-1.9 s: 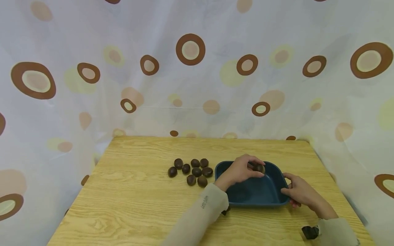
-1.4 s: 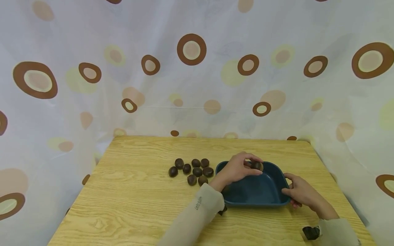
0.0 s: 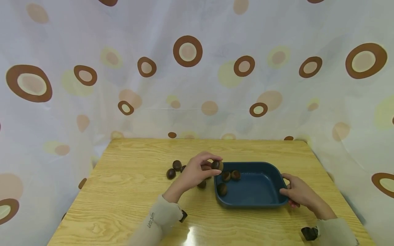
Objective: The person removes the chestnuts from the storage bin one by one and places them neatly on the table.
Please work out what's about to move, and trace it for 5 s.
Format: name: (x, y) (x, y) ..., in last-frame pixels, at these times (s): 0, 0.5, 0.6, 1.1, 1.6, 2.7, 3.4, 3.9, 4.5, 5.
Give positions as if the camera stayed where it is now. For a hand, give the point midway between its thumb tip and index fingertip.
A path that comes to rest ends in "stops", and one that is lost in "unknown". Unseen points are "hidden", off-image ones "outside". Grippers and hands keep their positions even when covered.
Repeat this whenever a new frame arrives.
brown chestnut: (217, 166) (190, 170) (185, 171) (177, 175) (177, 179) (178, 181) stops
left hand: (225, 164) (198, 168) (194, 169) (186, 172) (186, 176) (186, 178) (189, 174) (209, 172) (223, 173) (235, 174)
right hand: (279, 181) (279, 181) (280, 181) (279, 181) (279, 180) (279, 181) (279, 180) (279, 180) (271, 164) (275, 172)

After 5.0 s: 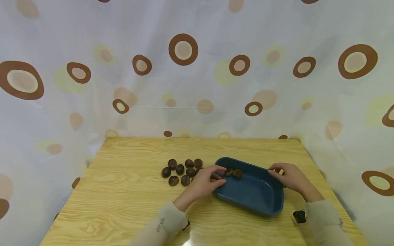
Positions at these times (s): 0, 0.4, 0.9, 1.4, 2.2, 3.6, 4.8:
brown chestnut: (238, 174) (238, 174) (239, 176) (241, 178) (244, 180) (246, 168) (201, 165)
left hand: (230, 173) (240, 169) (244, 170) (245, 176) (248, 178) (251, 166) (207, 164)
right hand: (269, 170) (270, 175) (271, 179) (270, 178) (271, 179) (271, 178) (275, 180)

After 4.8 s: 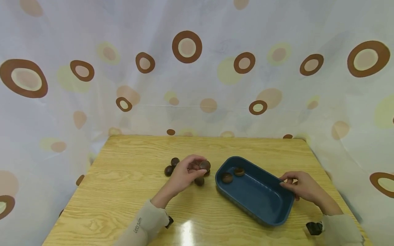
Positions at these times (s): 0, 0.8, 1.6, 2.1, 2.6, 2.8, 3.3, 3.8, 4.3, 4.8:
brown chestnut: (204, 165) (193, 184) (192, 189) stops
left hand: (210, 163) (200, 181) (199, 186) (199, 189) (197, 187) (196, 187) (199, 178) (217, 173) (241, 170) (248, 166)

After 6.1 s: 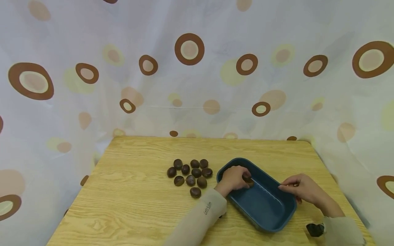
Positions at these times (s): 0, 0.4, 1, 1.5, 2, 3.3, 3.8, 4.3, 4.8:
brown chestnut: (247, 179) (250, 180) (255, 175) (254, 170) (247, 165) (196, 173) (182, 180) (183, 190) (183, 191)
left hand: (253, 179) (255, 180) (260, 172) (260, 169) (253, 165) (206, 173) (192, 179) (192, 187) (191, 188)

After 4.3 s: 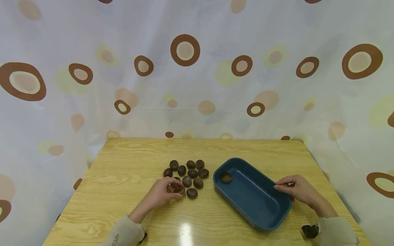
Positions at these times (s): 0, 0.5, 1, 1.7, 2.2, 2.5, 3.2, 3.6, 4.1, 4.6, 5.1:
brown chestnut: (226, 178) (226, 178) (226, 178) (226, 178) (226, 178) (226, 178) (226, 178) (234, 177) (242, 176) (246, 179) (249, 185)
left hand: (188, 188) (187, 189) (186, 190) (187, 182) (196, 178) (207, 176) (239, 168) (247, 165) (247, 170) (250, 178) (255, 184)
right hand: (275, 183) (275, 183) (275, 184) (271, 181) (270, 180) (268, 173) (261, 169) stops

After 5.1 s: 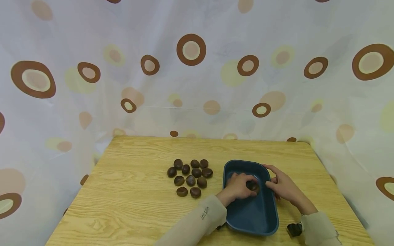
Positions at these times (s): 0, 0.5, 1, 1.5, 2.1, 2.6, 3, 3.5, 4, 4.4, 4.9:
brown chestnut: (254, 186) (253, 187) (252, 183) (253, 182) (257, 180) (260, 176) (258, 172) (242, 163) (222, 156) (211, 163) (195, 179)
left hand: (259, 186) (258, 186) (257, 182) (260, 181) (263, 178) (267, 174) (263, 170) (248, 161) (228, 156) (217, 162) (203, 177)

